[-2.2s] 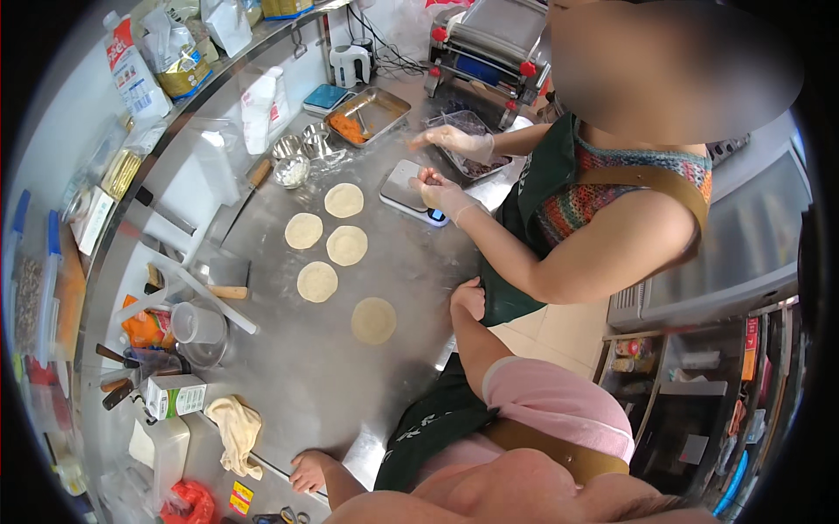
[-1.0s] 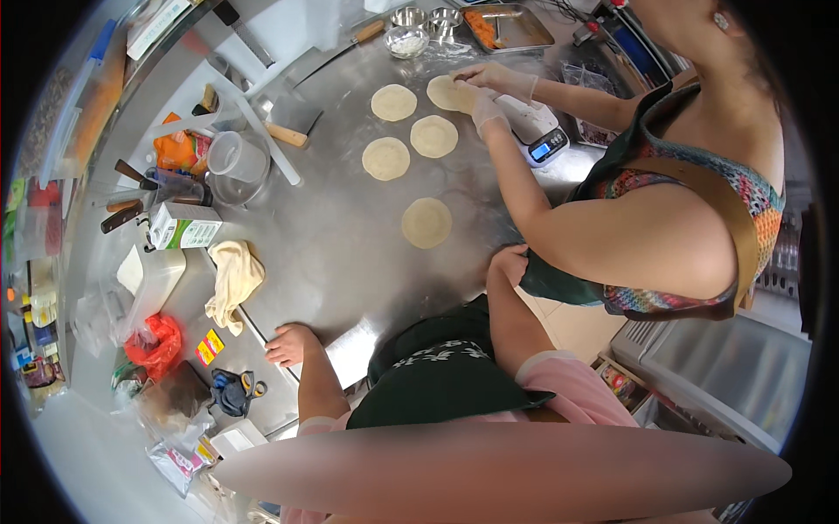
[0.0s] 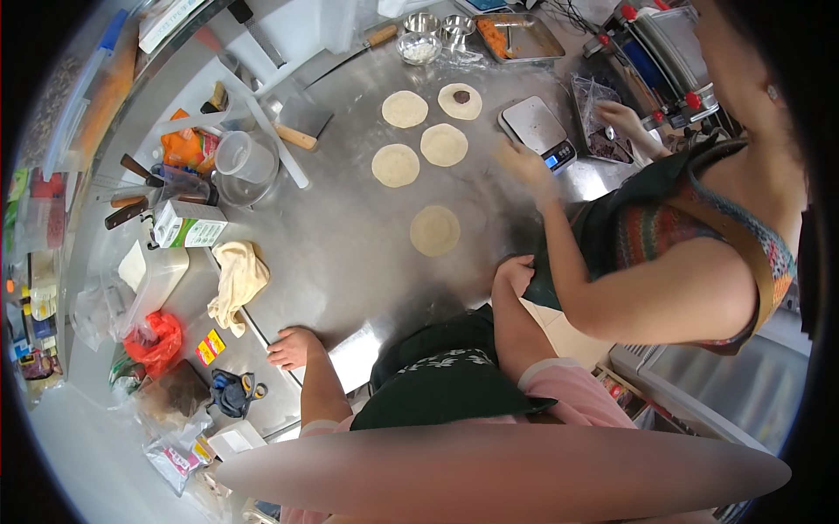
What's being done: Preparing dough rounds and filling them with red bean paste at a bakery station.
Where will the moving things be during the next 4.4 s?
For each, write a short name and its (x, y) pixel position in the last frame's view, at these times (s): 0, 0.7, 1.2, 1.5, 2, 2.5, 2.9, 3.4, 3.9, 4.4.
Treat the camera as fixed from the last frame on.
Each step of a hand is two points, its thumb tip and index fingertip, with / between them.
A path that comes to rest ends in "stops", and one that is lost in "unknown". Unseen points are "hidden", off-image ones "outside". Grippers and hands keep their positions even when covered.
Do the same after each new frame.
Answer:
left hand: (277, 332)/(266, 350) (276, 331)/(265, 349) (279, 333)/(267, 350) (280, 329)/(268, 347) (330, 282)/(303, 282) (435, 105)/(432, 99) (432, 101)/(433, 101) (438, 104)/(435, 105) (441, 101)/(435, 100) (463, 104)/(449, 107)
right hand: (531, 254)/(522, 270) (530, 254)/(523, 271) (532, 256)/(525, 274) (533, 255)/(532, 269) (481, 136)/(484, 136) (481, 127)/(480, 131) (478, 125)/(476, 128) (471, 124)/(473, 129) (471, 119)/(476, 124) (467, 120)/(478, 122)

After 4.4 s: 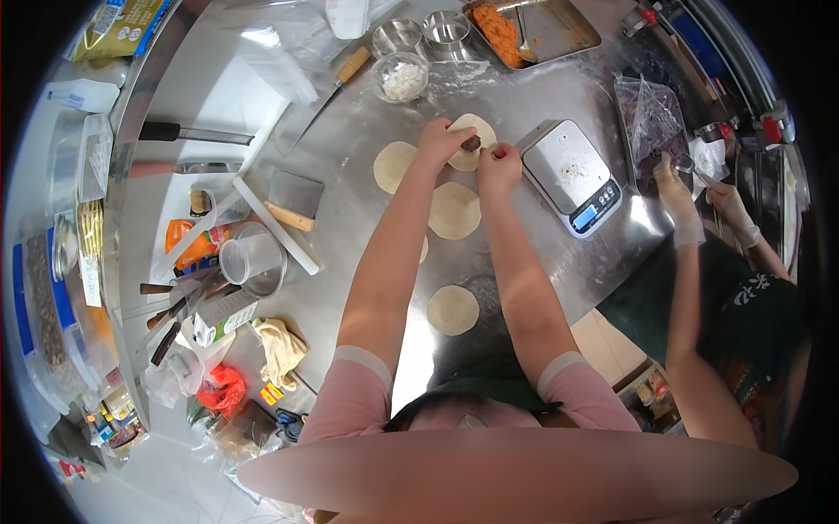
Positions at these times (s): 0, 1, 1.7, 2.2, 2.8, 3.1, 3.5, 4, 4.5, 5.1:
round dough wrapper: (471, 141) (461, 159) (458, 395) (436, 491) (395, 495) (400, 484) (391, 506) (391, 508) (390, 514) (379, 517)
left hand: (474, 132)/(460, 132) (470, 160)/(464, 145) (448, 343)/(456, 295) (391, 404)/(409, 372) (366, 385)/(409, 371) (378, 375)/(420, 370) (362, 397)/(417, 400) (376, 403)/(429, 404) (365, 407)/(423, 408) (355, 416)/(406, 411)
right hand: (484, 150)/(498, 148) (486, 157)/(493, 146) (452, 343)/(443, 287) (431, 404)/(434, 355) (396, 411)/(414, 382) (420, 405)/(431, 383) (429, 454)/(442, 455) (423, 448)/(417, 452) (440, 443)/(428, 459) (425, 449)/(414, 461)

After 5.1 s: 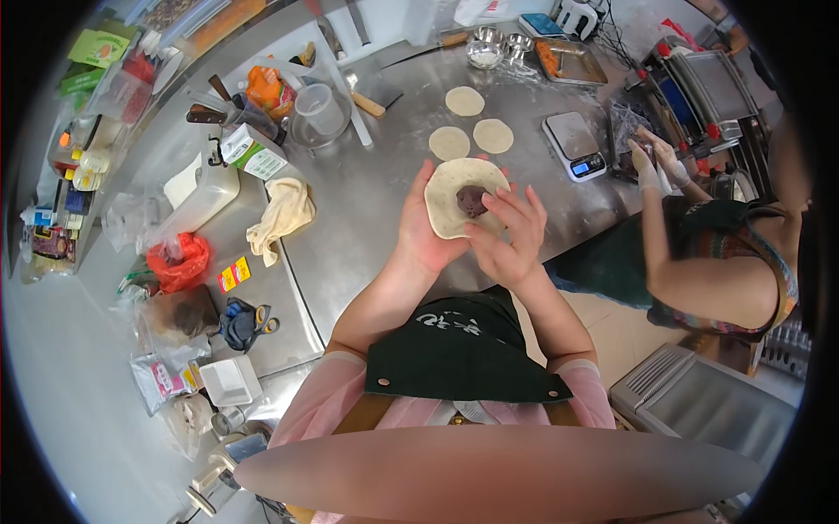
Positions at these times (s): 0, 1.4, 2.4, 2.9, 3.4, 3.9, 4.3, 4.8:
left hand: (429, 162)/(484, 156) (473, 191)/(484, 177) (421, 156)/(487, 149) (486, 191)/(496, 167) (481, 187)/(492, 162) (475, 186)/(485, 164) (478, 187)/(480, 165) (478, 192)/(480, 168)
right hand: (475, 231)/(470, 225) (480, 234)/(514, 207) (482, 227)/(512, 189) (487, 229)/(518, 193) (492, 229)/(511, 209) (493, 224)/(508, 205) stops

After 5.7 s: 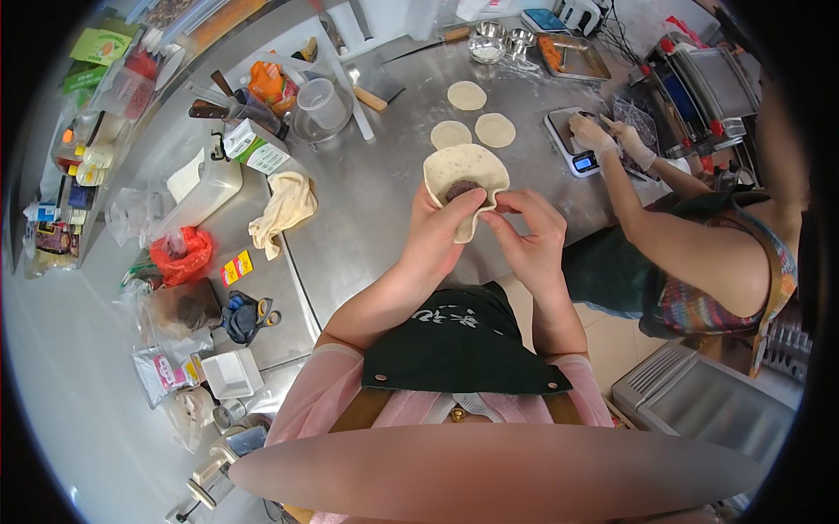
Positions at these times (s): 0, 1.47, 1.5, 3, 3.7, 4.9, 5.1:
round dough wrapper: (465, 189) (466, 191) (466, 191) (465, 190) (471, 193) (477, 216) (473, 216)
left hand: (479, 194)/(475, 161) (477, 195)/(480, 163) (477, 195)/(481, 163) (472, 193)/(478, 161) (474, 188)/(483, 174) (458, 267)/(477, 165) (465, 266)/(470, 158)
right hand: (486, 214)/(498, 198) (489, 217)/(501, 214) (490, 217)/(501, 213) (490, 217)/(499, 210) (497, 214)/(502, 205) (507, 226)/(511, 218) (504, 230)/(508, 222)

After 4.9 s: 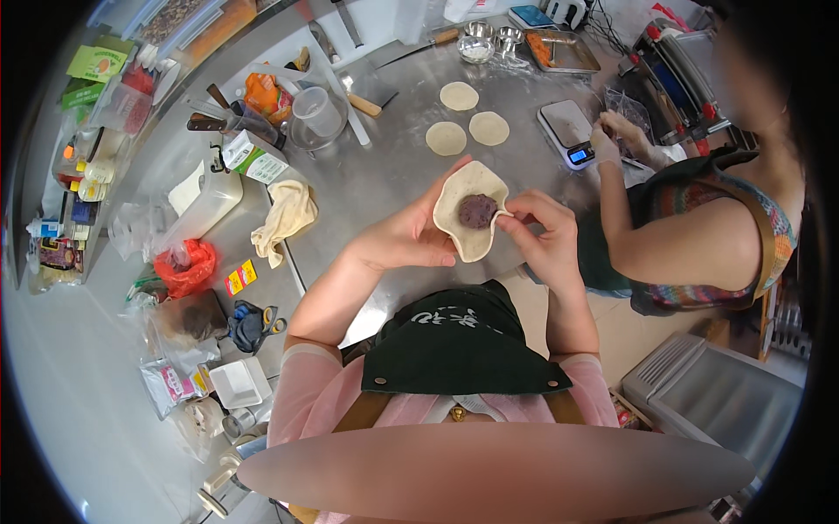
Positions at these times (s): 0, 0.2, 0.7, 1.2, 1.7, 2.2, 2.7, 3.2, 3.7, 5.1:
left hand: (456, 261)/(469, 160) (463, 260)/(462, 155) (481, 274)/(460, 152) (456, 294)/(458, 156) (475, 202)/(476, 171) (480, 209)/(484, 176) (474, 210)/(476, 180) (477, 212)/(478, 184) (479, 208)/(481, 184) (481, 215)/(484, 187)

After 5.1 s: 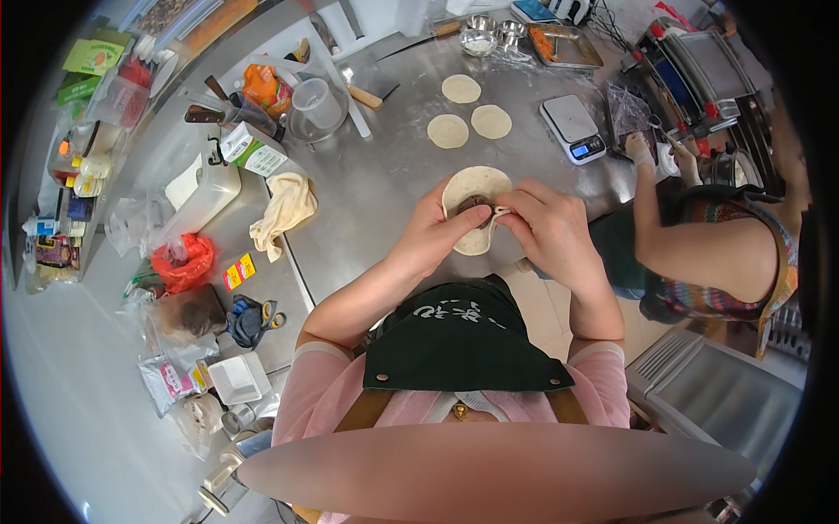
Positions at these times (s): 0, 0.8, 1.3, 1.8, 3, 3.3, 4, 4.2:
round dough wrapper: (476, 207) (474, 205) (473, 206) (470, 194) (475, 181) stops
left hand: (488, 209)/(491, 181) (485, 210)/(487, 180) (487, 208)/(485, 180) (468, 189)/(483, 173) (474, 182)/(481, 163) (473, 181)/(482, 161) (475, 189)/(482, 163) (478, 192)/(483, 164)
right hand: (507, 220)/(507, 206) (509, 213)/(520, 178) (506, 216)/(508, 197) (506, 205)/(507, 190) stops

